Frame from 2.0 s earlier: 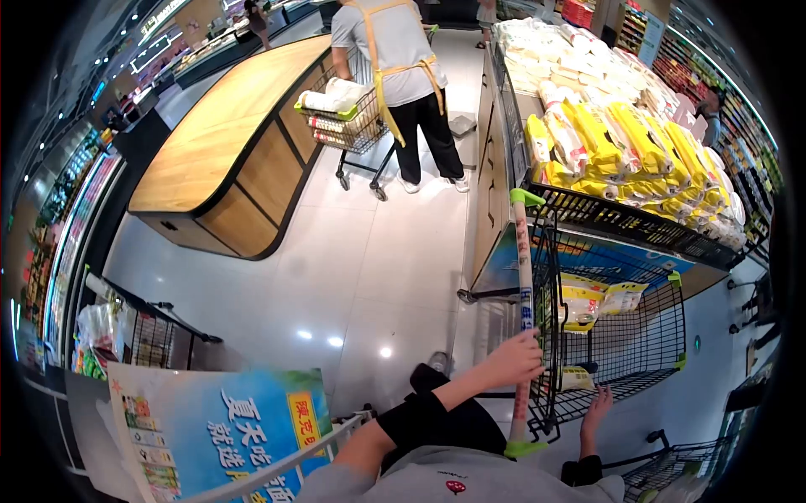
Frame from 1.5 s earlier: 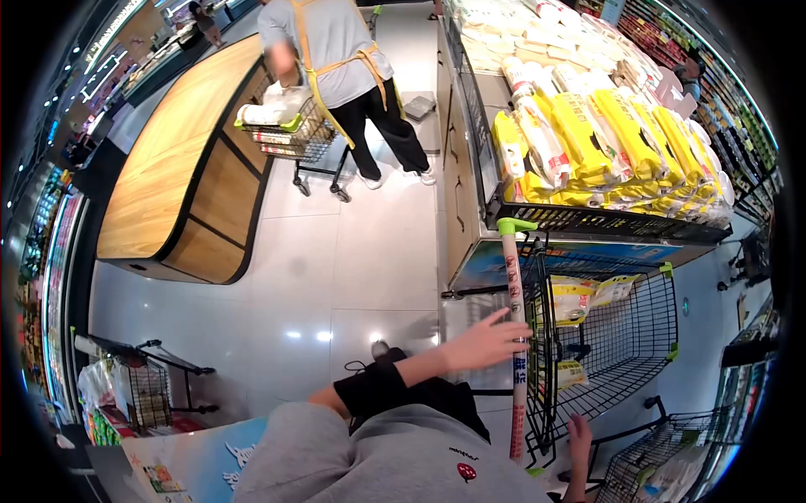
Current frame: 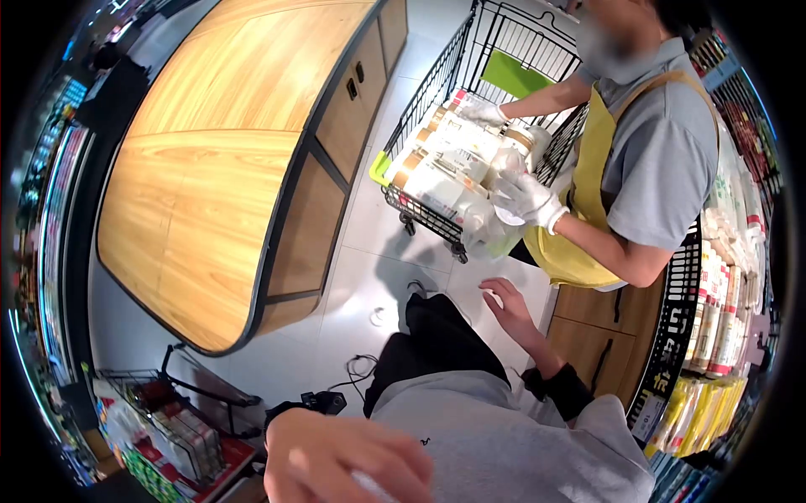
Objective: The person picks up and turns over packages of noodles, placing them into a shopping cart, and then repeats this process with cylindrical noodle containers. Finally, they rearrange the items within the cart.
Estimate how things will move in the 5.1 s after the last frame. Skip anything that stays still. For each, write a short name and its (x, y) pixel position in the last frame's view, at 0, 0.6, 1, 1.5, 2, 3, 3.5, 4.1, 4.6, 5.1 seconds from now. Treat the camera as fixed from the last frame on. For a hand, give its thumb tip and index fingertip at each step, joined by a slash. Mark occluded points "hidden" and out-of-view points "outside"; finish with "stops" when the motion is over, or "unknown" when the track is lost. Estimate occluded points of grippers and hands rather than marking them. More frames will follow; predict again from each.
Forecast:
black wire shopping cart with green trim: (479, 132) (479, 132) (478, 136) (483, 129) (493, 117) (485, 129) (484, 127) (485, 130) (482, 124) (483, 133)
left hand: outside (369, 72)/(377, 71) (420, 76)/(424, 72) (454, 51)/(461, 48) (474, 46)/(479, 47) (462, 48)/(466, 49) (452, 53)/(455, 54) (441, 56)/(444, 57) (440, 64)/(444, 63) (432, 211)/(441, 214)
right hand: (486, 295)/(484, 287) (436, 188)/(441, 181) (455, 227)/(440, 238) (450, 227)/(443, 226) (436, 230)/(435, 233) (447, 229)/(450, 229) (454, 230)/(459, 229) (461, 238)/(464, 238) (460, 237)/(462, 237) (396, 350)/(399, 345)

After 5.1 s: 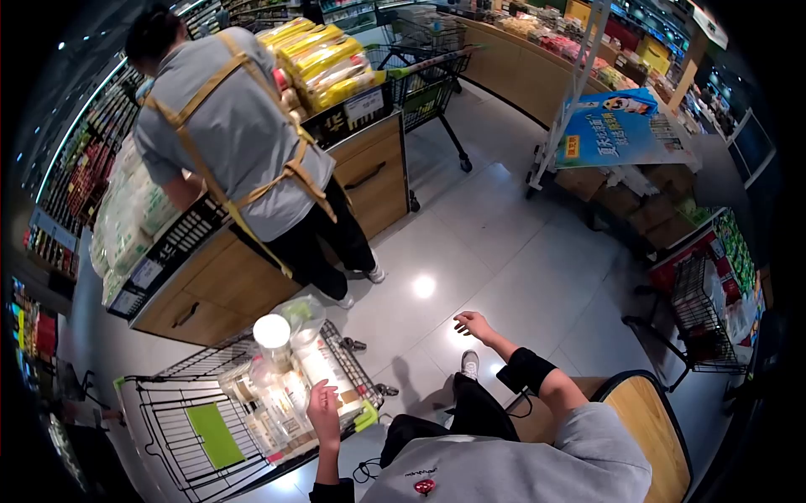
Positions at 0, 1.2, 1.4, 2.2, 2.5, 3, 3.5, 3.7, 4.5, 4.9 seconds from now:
black wire shopping cart with green trim: (426, 78) (434, 35) (427, 39) (438, 50) (445, 54) (465, 63) (475, 74) (473, 76) (456, 88) (434, 95)
left hand: (330, 389)/(327, 381) (430, 162)/(425, 164) (443, 144)/(439, 147) (456, 110)/(453, 113) (454, 128)/(451, 131) (455, 78)/(449, 72) (448, 94)/(442, 92) (455, 100)/(453, 99) (473, 114)/(465, 113) (470, 109)/(464, 110)
right hand: (458, 316)/(454, 320) (411, 65)/(412, 51) (404, 69)/(409, 65) (448, 65)/(449, 55) (461, 67)/(464, 64) (493, 75)/(495, 75) (514, 77)/(515, 75) (517, 75)/(518, 73) (496, 97)/(499, 88) (482, 97)/(485, 92)

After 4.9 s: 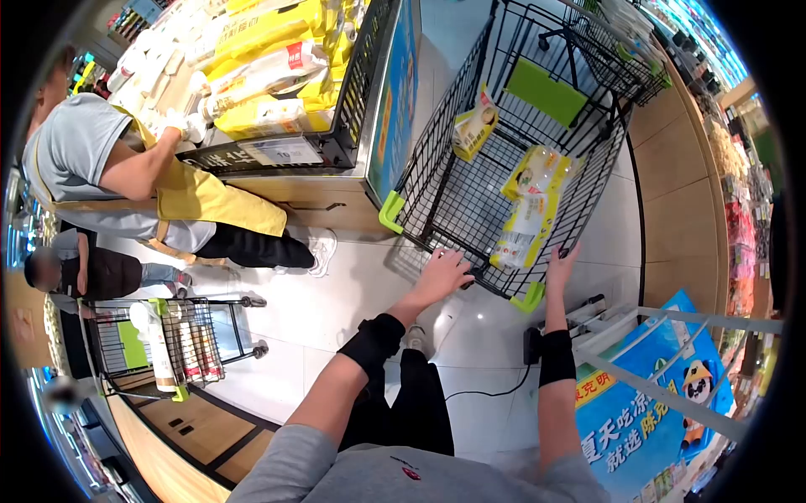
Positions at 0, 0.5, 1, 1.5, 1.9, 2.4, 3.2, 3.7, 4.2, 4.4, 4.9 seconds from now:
black wire shopping cart with green trim: (510, 157) (465, 130) (261, 218) stops
black wire shopping cart with green trim: (157, 342) (157, 342) (157, 342) (142, 361) (149, 360) (149, 360) (143, 357) (151, 362) (153, 368) (152, 369) (156, 376)
left hand: (472, 280)/(465, 271) (475, 243)/(467, 239) (278, 274)/(277, 261) (187, 387)/(177, 391) (182, 387)/(179, 387) (184, 394)/(180, 394) (157, 407)/(151, 411) (160, 420)/(156, 423) (163, 432)/(165, 432) (151, 426)/(154, 431) (165, 441)/(165, 442)
right hand: (555, 250)/(575, 242) (548, 197)/(562, 186) (547, 186)/(554, 174) (261, 301)/(264, 298) (169, 322)/(177, 319) (173, 334)/(179, 335) (171, 345)/(176, 332) (189, 363)/(193, 360) (184, 378)/(188, 371) (188, 388)/(197, 373) (204, 407)/(206, 404)

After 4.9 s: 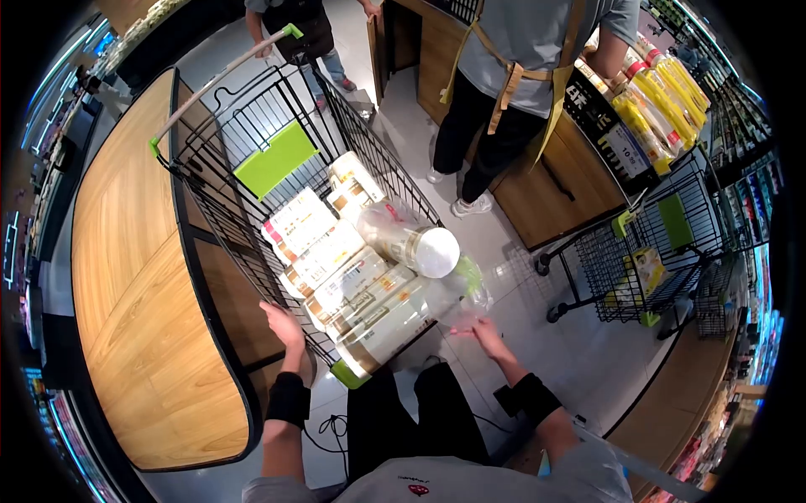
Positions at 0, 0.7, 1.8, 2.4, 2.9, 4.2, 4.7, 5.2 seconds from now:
black wire shopping cart with green trim: (315, 214) (310, 231) (318, 234) stops
white noodle cylinder with red band: (292, 215) (292, 215) (289, 218) (284, 218) (272, 210) (381, 250) (540, 237) (614, 193)
left hand: (276, 304)/(272, 305) (266, 314)/(258, 312) (276, 320)/(269, 320) (274, 321)/(269, 316) (274, 318)/(266, 312) (323, 239)/(352, 209) (549, 192)/(537, 174) (610, 144)/(585, 125)
right hand: (469, 317)/(461, 314) (319, 179)/(317, 183) (297, 190)/(297, 199) (290, 190)/(297, 195) (281, 201)/(277, 192) (317, 147)/(295, 143) (584, 176)/(529, 203) (679, 208)/(612, 190)

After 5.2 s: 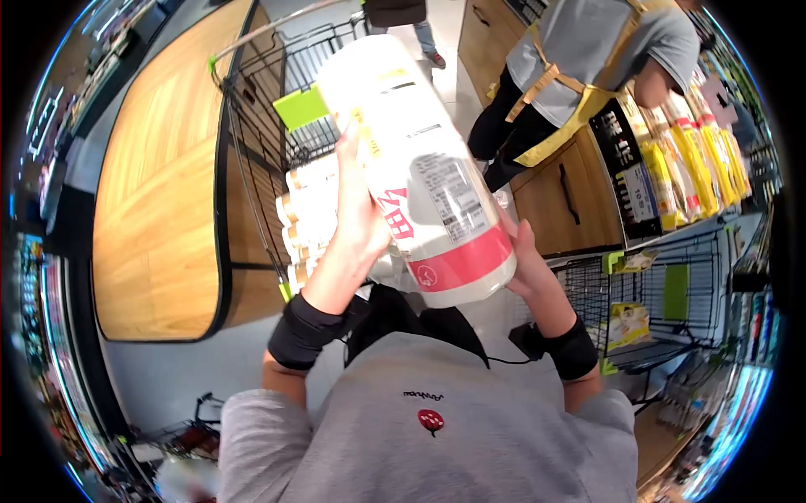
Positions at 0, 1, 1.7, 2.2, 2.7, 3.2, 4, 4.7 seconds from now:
white noodle cylinder with red band: (416, 174) (408, 128) (379, 102) (393, 102) (431, 115) (531, 103) (680, 278) (708, 274)
left hand: (345, 122)/(393, 109) (296, 239)/(308, 133) (240, 240)/(275, 118) (237, 242)/(274, 115) (257, 239)/(296, 107) (368, 167)/(397, 74) (636, 218)/(621, 205) (675, 228)/(660, 226)
right hand: (507, 218)/(469, 183) (600, 104)/(543, 63) (537, 146)/(551, 36) (562, 162)/(576, 42) (609, 197)/(614, 65) (643, 183)/(653, 107) (694, 307)/(701, 284) (718, 296)/(719, 282)

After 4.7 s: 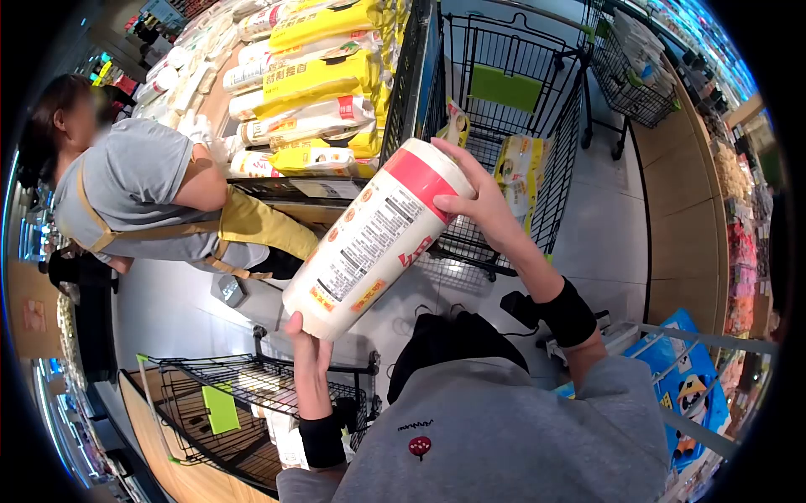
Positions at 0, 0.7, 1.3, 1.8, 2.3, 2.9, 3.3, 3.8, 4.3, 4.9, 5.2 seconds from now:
white noodle cylinder with red band: (378, 239) (473, 157) (449, 181) (440, 196) (435, 186) hidden hidden hidden hidden hidden hidden
left hand: (290, 310)/(313, 280) (470, 194)/(449, 198) (444, 198)/(446, 195) (438, 216)/(440, 220) (451, 189)/(450, 195) (323, 327)/(326, 317) (283, 462)/(283, 454) (270, 456)/(279, 453) (286, 423)/(297, 431) (263, 441)/(260, 445) (266, 436)/(269, 438)
right hand: (438, 201)/(436, 146) (489, 132)/(478, 138) (452, 164)/(451, 169) (443, 177)/(449, 182) (434, 186)/(448, 175) (420, 210)/(422, 209) (285, 350)/(289, 349) (236, 424)/(239, 424) (221, 439)/(223, 434) (272, 431)/(262, 432) (275, 427)/(261, 431)

